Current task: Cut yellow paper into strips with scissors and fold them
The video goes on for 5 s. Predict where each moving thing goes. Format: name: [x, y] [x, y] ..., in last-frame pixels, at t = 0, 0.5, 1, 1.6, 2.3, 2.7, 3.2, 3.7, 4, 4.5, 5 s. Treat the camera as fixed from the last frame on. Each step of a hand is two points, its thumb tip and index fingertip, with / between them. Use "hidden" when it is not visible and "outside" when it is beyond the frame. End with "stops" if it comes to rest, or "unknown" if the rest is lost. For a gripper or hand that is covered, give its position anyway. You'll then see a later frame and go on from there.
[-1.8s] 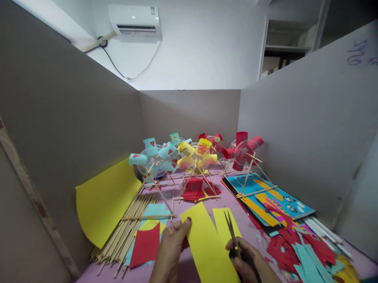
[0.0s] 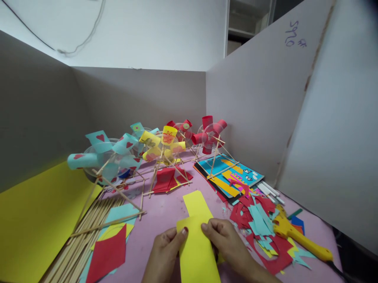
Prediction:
yellow paper strip: [197, 253] [195, 253] [188, 282] outside [187, 282] [174, 264] [185, 247] [189, 243] [190, 248] [183, 264] [188, 276]
left hand: [189, 226]/[197, 232] [190, 228]/[197, 232] [192, 239]/[194, 254] [163, 222]/[159, 238] [152, 214]/[153, 225] [162, 219]/[164, 223] [178, 222]/[179, 224] [191, 227]/[188, 226] [191, 230]/[191, 229] [175, 223]/[172, 218] [180, 226]/[176, 239]
right hand: [201, 223]/[211, 240] [199, 229]/[211, 242] [187, 260]/[201, 270] outside [190, 267]/outside [186, 271]/outside [194, 241]/[198, 257] [194, 240]/[200, 254] [195, 238]/[205, 254] [189, 261]/[207, 271] [191, 253]/[201, 264]

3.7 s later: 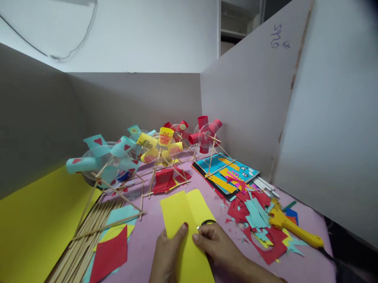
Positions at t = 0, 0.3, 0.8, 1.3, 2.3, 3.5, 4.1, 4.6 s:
yellow paper strip: [189, 239] [190, 243] [183, 259] [189, 270] [164, 240] hidden [170, 254] [162, 248]
black-handled scissors: [204, 226] [204, 226] [204, 226] [204, 226] [198, 232] [195, 253] [189, 264] [200, 252]
left hand: [190, 224]/[188, 223] [190, 226]/[190, 226] [175, 220]/[172, 216] [179, 223]/[176, 236] [158, 221]/[163, 221] unknown
right hand: [193, 235]/[199, 249] [194, 234]/[204, 249] [189, 255]/[207, 263] [190, 248]/[201, 258] [207, 242]/[203, 228] outside/[188, 257] outside/[185, 267] [185, 274]/[189, 244]

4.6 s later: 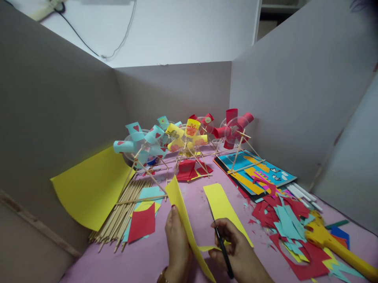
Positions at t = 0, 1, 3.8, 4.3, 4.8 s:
yellow paper strip: [186, 226] [175, 205] [170, 213] [179, 216] [179, 214]
black-handled scissors: [220, 240] [220, 225] [210, 262] [213, 251] [213, 250]
left hand: [178, 204]/[184, 211] [167, 207]/[172, 214] [158, 196]/[165, 199] [166, 199]/[172, 207] [167, 198]/[172, 205]
right hand: [206, 254]/[210, 230] [214, 234]/[213, 223] [217, 274]/[204, 280] [221, 264]/[206, 266] [219, 262]/[204, 259]

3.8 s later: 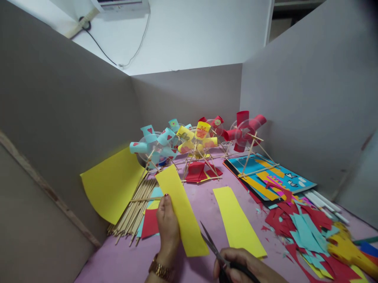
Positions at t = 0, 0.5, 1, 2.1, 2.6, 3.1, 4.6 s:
yellow paper strip: [182, 211] [190, 214] [190, 213] [190, 213] [191, 212] [191, 213] [201, 219]
black-handled scissors: [222, 261] [225, 250] [225, 250] [223, 249] [223, 249] [223, 250] [226, 235]
left hand: [170, 194]/[176, 197] [178, 197]/[184, 206] [179, 196]/[184, 204] [179, 197]/[182, 208] [180, 197]/[183, 208] [180, 197]/[183, 208] [188, 204]/[192, 212]
right hand: [230, 272]/[216, 278] [233, 263]/[218, 265] [232, 262]/[216, 259] [231, 260]/[217, 255] [226, 262]/[214, 253] [227, 262]/[212, 249] [243, 257]/[214, 247]

